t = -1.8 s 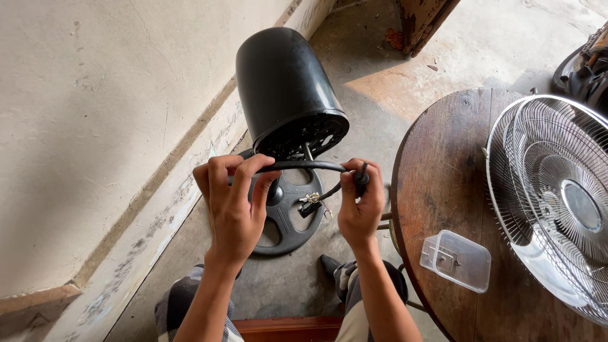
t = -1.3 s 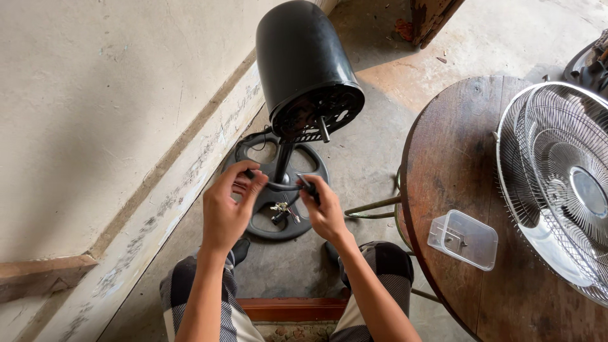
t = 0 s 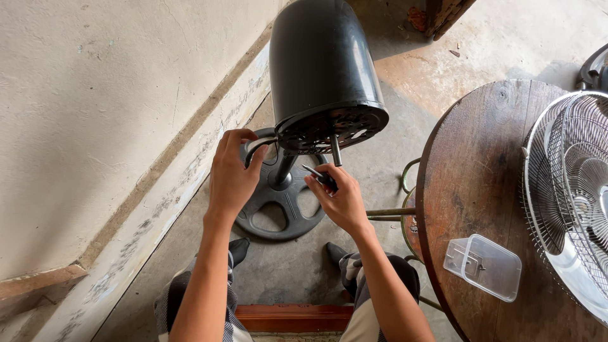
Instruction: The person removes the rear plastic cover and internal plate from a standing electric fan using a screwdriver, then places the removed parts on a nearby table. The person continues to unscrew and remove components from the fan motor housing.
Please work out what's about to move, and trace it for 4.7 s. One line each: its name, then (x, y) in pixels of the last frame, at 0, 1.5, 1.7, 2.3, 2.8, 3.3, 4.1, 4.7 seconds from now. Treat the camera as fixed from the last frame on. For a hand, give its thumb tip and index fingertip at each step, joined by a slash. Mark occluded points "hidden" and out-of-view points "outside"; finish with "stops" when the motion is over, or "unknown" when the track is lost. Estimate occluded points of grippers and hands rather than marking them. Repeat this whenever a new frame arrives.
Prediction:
black-handled screwdriver: (321, 178) (370, 194) (372, 196) (373, 181) (386, 177) (391, 164) (398, 172) (403, 178)
black perforated round plate: (333, 128) (331, 131) (330, 132) (331, 122) (330, 136) (330, 139) (336, 144) (339, 149)
black plastic motor cover: (323, 57) (323, 57) (323, 57) (329, 45) (321, 53) (320, 64) (320, 70) (311, 66)
black cable with circuit board: (251, 150) hidden hidden hidden hidden hidden (256, 163) (256, 163)
left hand: (263, 148)/(252, 141) (282, 153)/(273, 134) (280, 150)/(272, 135) (292, 137)/(285, 118) (291, 147)/(285, 131) (297, 154)/(289, 142) (306, 157)/(293, 150) (310, 156)/(293, 150)
right hand: (308, 179)/(315, 175) (355, 168)/(378, 139) (355, 169)/(378, 139) (358, 157)/(384, 127) (372, 154)/(379, 135) (373, 141)/(377, 120) (380, 148)/(380, 139) (383, 154)/(383, 140)

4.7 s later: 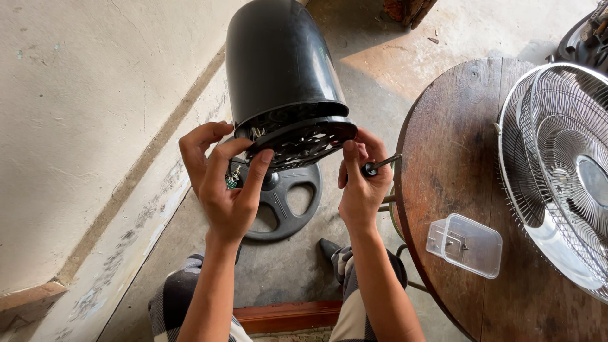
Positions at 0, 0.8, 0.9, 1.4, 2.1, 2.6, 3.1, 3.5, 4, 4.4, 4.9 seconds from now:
black-handled screwdriver: (372, 168) (390, 221) (389, 237) (390, 258) (391, 254) (383, 258) (379, 247) (379, 245) (395, 257) (417, 283) outside
black perforated round plate: (302, 143) (320, 200) (322, 216) (321, 247) (321, 240) (324, 233) (323, 240) (319, 230) (326, 232) (346, 243) (435, 287)
left hand: (270, 153)/(253, 149) (286, 195)/(279, 192) (292, 212)/(286, 207) (291, 248)/(287, 242) (295, 242)/(285, 226) (348, 286)/(313, 227) (319, 286)/(317, 225) (285, 262)/(305, 235) (299, 252)/(306, 236) (314, 261)/(323, 247) (407, 307)/(411, 292)
right hand: (349, 145)/(349, 132) (365, 201)/(365, 186) (367, 218)/(365, 203) (365, 244)/(362, 229) (368, 242)/(360, 230) (352, 248)/(353, 234) (353, 234)/(352, 219) (356, 234)/(354, 225) (373, 242)/(372, 229) (395, 270)/(398, 249) (491, 325)/(497, 299)

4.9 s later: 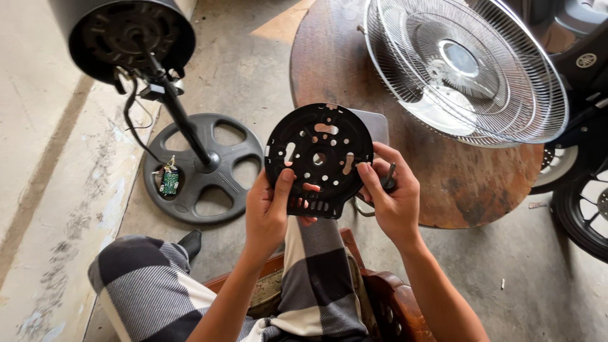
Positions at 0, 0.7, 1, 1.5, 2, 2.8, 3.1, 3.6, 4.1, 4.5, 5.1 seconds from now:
black-handled screwdriver: (389, 181) (505, 188) (540, 130) (489, 99) (474, 102) (376, 81) (274, 61) (215, 14) (214, 30) (211, 39) (209, 39)
black perforated round plate: (319, 160) (450, 140) (483, 87) (462, 71) (449, 76) (450, 66) stops
black plastic motor cover: (123, 19) (123, 19) (123, 19) (123, 19) (123, 19) (123, 19) (123, 19) (123, 19) (144, 2) (144, 8) outside
left hand: (285, 173)/(297, 167) (430, 138)/(419, 100) (461, 84)/(460, 53) (449, 81)/(442, 47) (436, 91)/(419, 83) (288, 49)/(281, 34) (135, 44)/(125, 38) (137, 37)/outside (113, 34)/outside (125, 44)/outside (60, 6)/outside
right hand: (362, 168)/(364, 147) (478, 171)/(511, 140) (515, 112)/(527, 95) (475, 96)/(476, 86) (467, 102)/(465, 93) (364, 85)/(355, 63) (255, 61)/(246, 37) (193, 6)/outside (198, 29)/outside (189, 34)/outside (193, 19)/(194, 5)

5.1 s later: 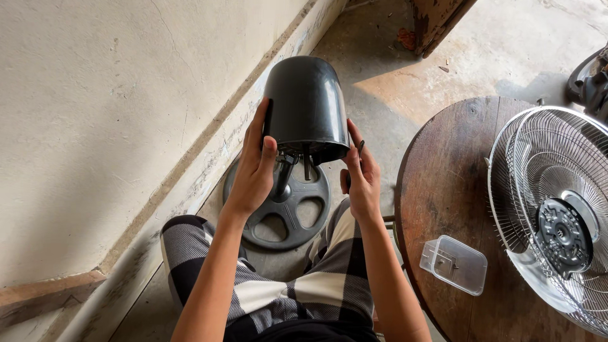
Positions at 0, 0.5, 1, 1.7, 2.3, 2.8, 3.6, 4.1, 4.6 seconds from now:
black-handled screwdriver: (355, 161) (356, 158) (355, 154) (355, 130) (365, 115) (397, 125) (448, 199) (440, 224) (424, 215)
black plastic motor cover: (306, 106) (309, 101) (309, 94) (314, 72) (329, 57) (364, 76) (412, 148) (394, 168) (379, 190)
left hand: (269, 141)/(265, 100) (273, 130)/(270, 94) (272, 123)/(269, 89) (279, 84)/(277, 61) (299, 56)/(298, 41) (290, 78)/(280, 49) (397, 182)/(394, 140) (354, 189)/(373, 157) (367, 245)/(359, 189)
right hand: (353, 148)/(351, 123) (356, 145)/(353, 121) (357, 138)/(354, 114) (355, 118)/(354, 97) (357, 110)/(371, 81) (394, 117)/(406, 95) (441, 192)/(449, 171) (443, 219)/(431, 193) (427, 211)/(415, 187)

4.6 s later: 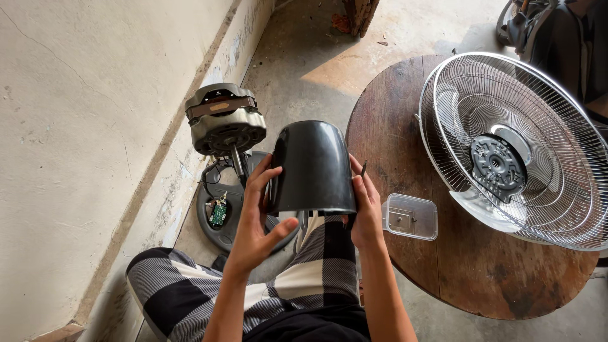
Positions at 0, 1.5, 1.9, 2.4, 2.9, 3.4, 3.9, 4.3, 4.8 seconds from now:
black-handled screwdriver: (360, 181) (362, 206) (364, 216) (373, 213) (390, 205) (408, 220) (480, 229) (553, 237) (575, 224)
black plastic motor cover: (312, 168) (306, 196) (303, 196) (320, 196) (336, 187) (348, 158) (429, 154) (514, 163) (544, 155)
left hand: (294, 221)/(276, 171) (293, 228)/(269, 200) (282, 229)/(272, 220) (301, 235)/(282, 188) (326, 238)/(301, 153) (333, 159)/(313, 130) (417, 178)/(393, 129) (492, 179)/(512, 132) (515, 169)/(543, 129)
right hand: (358, 175)/(348, 157) (334, 220)/(343, 184) (336, 219)/(346, 200) (346, 218)/(360, 173) (367, 217)/(381, 172) (376, 223)/(400, 178) (456, 215)/(482, 185) (544, 225)/(523, 222) (564, 203)/(548, 211)

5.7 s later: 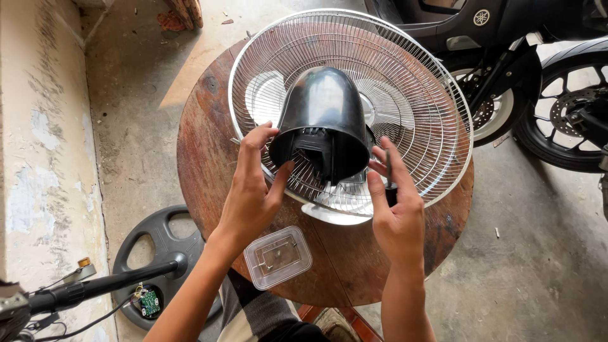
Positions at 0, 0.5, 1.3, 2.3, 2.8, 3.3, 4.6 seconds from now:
black-handled screwdriver: (390, 183) (273, 241) (55, 339) outside outside outside outside
metal fan motor on stand: (11, 312) (11, 312) outside outside outside outside outside
left hand: (292, 165)/(275, 129) (177, 262)/(144, 228) (2, 334)/outside outside outside outside outside
right hand: (372, 174)/(388, 140) (250, 240)/(257, 197) outside/(31, 316) outside outside outside outside

